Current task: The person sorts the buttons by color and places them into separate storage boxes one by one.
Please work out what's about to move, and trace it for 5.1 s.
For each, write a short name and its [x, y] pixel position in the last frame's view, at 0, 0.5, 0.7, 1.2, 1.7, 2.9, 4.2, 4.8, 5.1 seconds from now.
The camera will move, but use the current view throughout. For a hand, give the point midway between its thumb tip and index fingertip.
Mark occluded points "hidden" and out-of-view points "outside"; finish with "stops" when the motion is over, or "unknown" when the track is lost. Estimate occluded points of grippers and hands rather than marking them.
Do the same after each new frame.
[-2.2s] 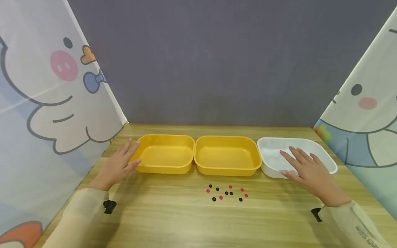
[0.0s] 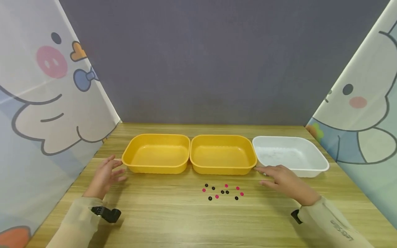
left hand: [108, 161] [118, 163] stops
right hand: [258, 180] [250, 188] [247, 191] [242, 202] [240, 203] [241, 204] stops

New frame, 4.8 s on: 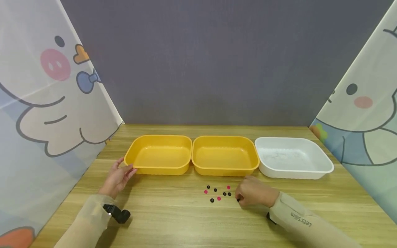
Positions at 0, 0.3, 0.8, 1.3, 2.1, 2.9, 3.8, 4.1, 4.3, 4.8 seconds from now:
small black button: [238, 200] [239, 201] [240, 197] [236, 184] [223, 171] [208, 164] [190, 158] [185, 155] [181, 151] [172, 147]
right hand: [245, 205] [245, 207] [244, 203] [239, 187] [224, 174] [209, 168] [190, 161] [185, 158] [183, 157] [172, 152]

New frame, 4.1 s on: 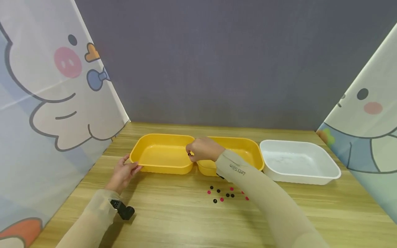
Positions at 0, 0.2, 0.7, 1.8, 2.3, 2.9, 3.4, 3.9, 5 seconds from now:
small black button: [189, 154] [186, 151] [177, 146] hidden [178, 161] stops
right hand: [189, 158] [187, 156] [176, 151] [179, 146] [179, 151] [187, 150] [201, 152] [211, 157] [233, 180]

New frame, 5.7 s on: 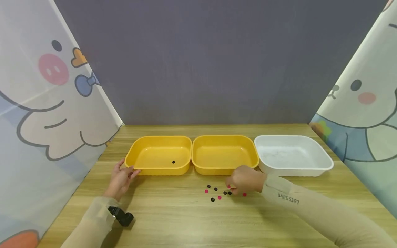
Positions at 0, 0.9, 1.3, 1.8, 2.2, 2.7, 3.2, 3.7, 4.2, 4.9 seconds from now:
small black button: [225, 193] [225, 192] [224, 192] [224, 193] [224, 193] [224, 192] [222, 185] [218, 179] [211, 170] [202, 162]
right hand: [234, 192] [231, 197] [230, 196] [230, 197] [229, 196] [227, 198] [227, 190] [223, 184] [215, 173] [204, 167]

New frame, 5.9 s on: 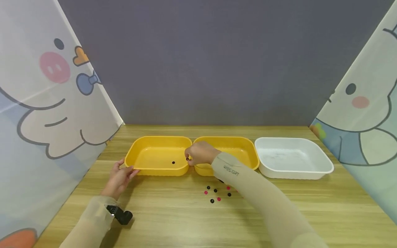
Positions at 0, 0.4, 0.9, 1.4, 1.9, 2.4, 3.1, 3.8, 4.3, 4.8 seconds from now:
small black button: [187, 159] [185, 153] [177, 151] [172, 149] [173, 147] [173, 149] [177, 161] stops
right hand: [186, 163] [185, 158] [176, 156] [171, 154] [172, 152] [172, 153] [174, 152] [182, 154] [198, 160] [210, 167]

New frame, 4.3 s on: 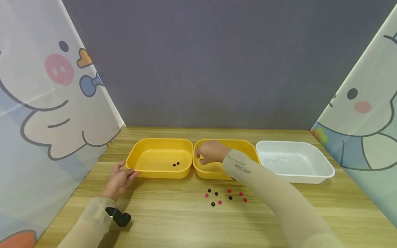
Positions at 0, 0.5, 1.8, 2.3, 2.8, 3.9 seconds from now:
right hand: [199, 163] [212, 170] [233, 201] [233, 206] stops

